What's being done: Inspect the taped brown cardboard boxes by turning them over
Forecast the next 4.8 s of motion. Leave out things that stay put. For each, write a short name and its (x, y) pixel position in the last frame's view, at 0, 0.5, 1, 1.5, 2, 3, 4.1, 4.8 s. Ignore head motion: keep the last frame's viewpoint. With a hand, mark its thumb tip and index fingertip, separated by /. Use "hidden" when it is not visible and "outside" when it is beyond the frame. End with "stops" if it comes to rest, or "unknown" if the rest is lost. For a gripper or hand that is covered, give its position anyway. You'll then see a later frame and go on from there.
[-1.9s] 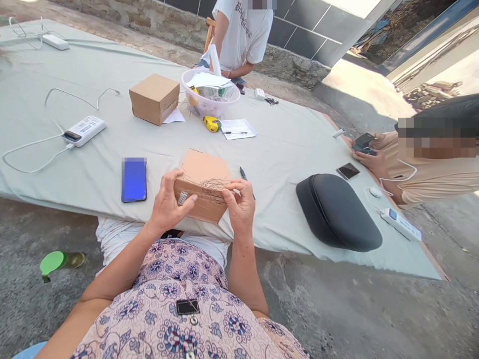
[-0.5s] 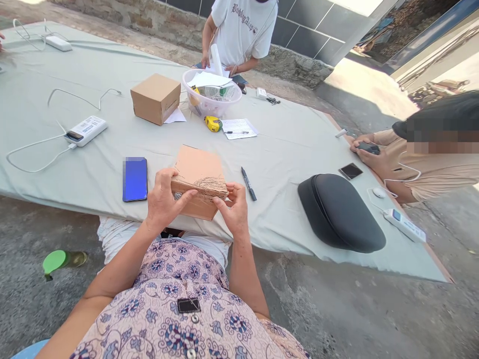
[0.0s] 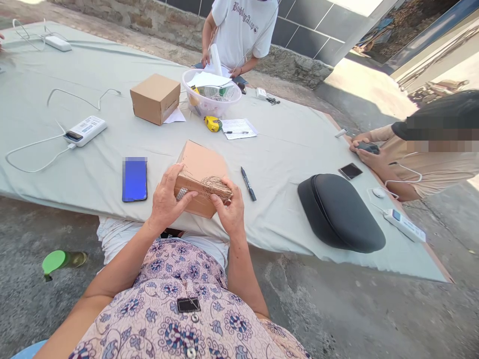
taped brown cardboard box with black scribbles: (203, 178) (194, 175) (199, 174) (201, 171) (200, 171) (197, 159) stops
black marker pen: (248, 183) (248, 183) (238, 187) (264, 196) (242, 213) (240, 190) stops
smartphone with blue screen: (135, 179) (135, 179) (135, 179) (135, 179) (135, 179) (135, 179) (151, 184) (149, 178)
left hand: (196, 192)/(183, 164) (186, 183)/(167, 157) (188, 183)/(179, 161) (192, 175)/(181, 152) (191, 176)/(182, 153) (185, 178)/(176, 160) (138, 178)/(142, 178) (137, 176)/(131, 174)
right hand: (213, 193)/(222, 181) (235, 182)/(235, 174) (235, 197)/(231, 190) (245, 201)/(254, 189) (232, 211)/(231, 207) (228, 196)/(236, 188) (229, 196)/(235, 190) (238, 197)/(238, 193)

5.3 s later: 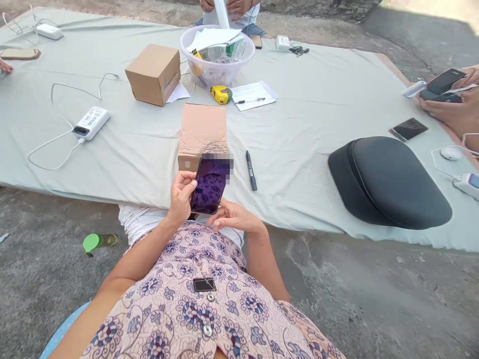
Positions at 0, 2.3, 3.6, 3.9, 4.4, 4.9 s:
smartphone with blue screen: (210, 184) (143, 171) stops
left hand: (198, 180)/(192, 178) (187, 159)/(175, 143) (191, 169)/(184, 151) (190, 170)/(185, 151) (183, 173)/(181, 153) (183, 173)/(183, 154)
right hand: (212, 223)/(202, 203) (275, 265)/(255, 251) (219, 178)/(222, 165) stops

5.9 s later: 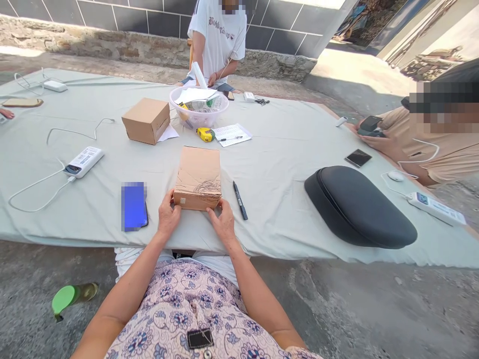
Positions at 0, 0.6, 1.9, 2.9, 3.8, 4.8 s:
taped brown cardboard box with black scribbles: (198, 177) (207, 193) (208, 182) (207, 181) (212, 190) (213, 182)
left hand: (177, 206)/(177, 189) (184, 206)/(174, 185) (198, 190)/(177, 160) (202, 193)/(175, 162) (196, 196)/(167, 169) (194, 174)/(193, 183)
right hand: (209, 206)/(214, 200) (230, 211)/(233, 199) (231, 195)/(235, 185) (216, 193)/(237, 164) (222, 196)/(240, 174) (211, 179)/(207, 175)

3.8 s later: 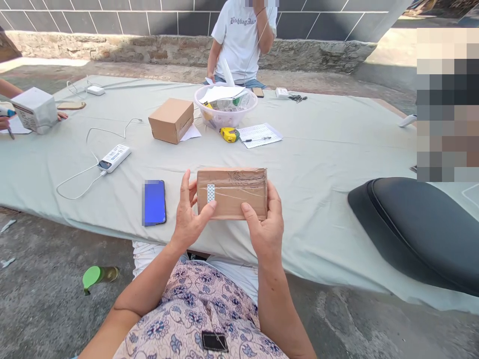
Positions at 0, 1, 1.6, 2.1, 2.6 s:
taped brown cardboard box with black scribbles: (232, 193) (234, 186) (224, 178) (218, 183) (219, 185)
left hand: (214, 199)/(187, 169) (214, 175)/(213, 184) (215, 178)/(216, 185) (229, 209)/(227, 215) (198, 186)/(198, 177)
right hand: (243, 202)/(265, 180) (231, 182)/(228, 177) (236, 190)/(236, 178) (230, 212)/(236, 196) (231, 209)/(233, 199)

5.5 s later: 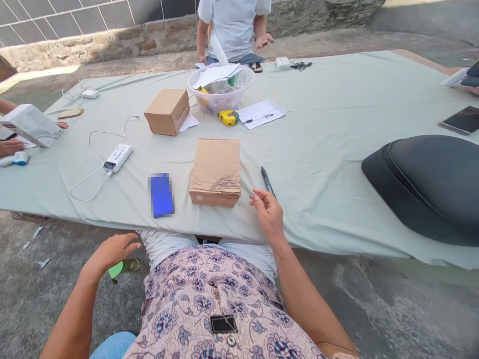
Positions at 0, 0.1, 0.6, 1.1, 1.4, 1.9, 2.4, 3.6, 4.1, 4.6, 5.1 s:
taped brown cardboard box with black scribbles: (216, 173) (216, 173) (217, 169) (227, 172) (220, 168) (221, 166) (220, 167) (236, 173) (227, 174) (226, 177) (225, 183)
left hand: (144, 241)/(141, 238) (157, 228)/(159, 221) (232, 194)/(229, 175) (204, 184)/(207, 170) (198, 187)/(203, 179) (221, 193)/(213, 173) (219, 192)/(213, 176) (223, 206)/(214, 186) (212, 199)/(202, 186) (209, 198)/(202, 184) (196, 191)/(196, 185)
right hand: (254, 195)/(251, 191) (254, 193)/(252, 188) (230, 206)/(236, 191) (237, 201)/(243, 178) (232, 198)/(234, 179) (225, 194)/(235, 180) (231, 199)/(237, 181) (221, 208)/(217, 214) (242, 210)/(236, 207) (249, 191)/(251, 183) (244, 188)/(259, 172)

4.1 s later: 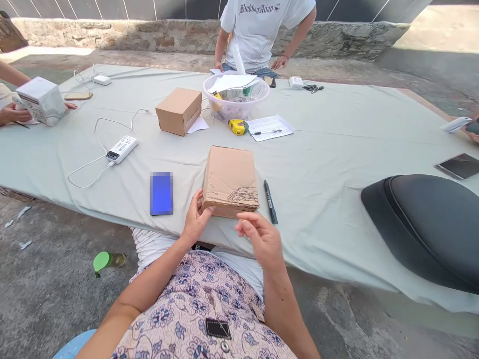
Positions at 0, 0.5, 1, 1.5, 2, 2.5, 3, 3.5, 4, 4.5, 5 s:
taped brown cardboard box with black scribbles: (231, 182) (230, 184) (228, 190) (231, 198) (237, 187) (238, 197) (235, 192) (234, 194) (234, 196) (235, 195) (231, 189)
left hand: (213, 204)/(203, 190) (210, 203)/(204, 188) (198, 194)/(198, 187) (197, 195)/(198, 189) (208, 171)/(206, 160) (209, 193)/(207, 185) (226, 203)/(212, 189) (218, 206)/(212, 182) (206, 205)/(209, 188) (203, 206)/(205, 185) (219, 209)/(195, 184)
right hand: (243, 220)/(237, 217) (252, 202)/(254, 194) (247, 198)/(263, 184) (263, 195)/(270, 186) (255, 209)/(268, 202) (260, 203)/(275, 187) (240, 206)/(258, 193) (268, 209)/(272, 193) (269, 214)/(273, 198) (265, 219)/(282, 200) (243, 212)/(266, 199)

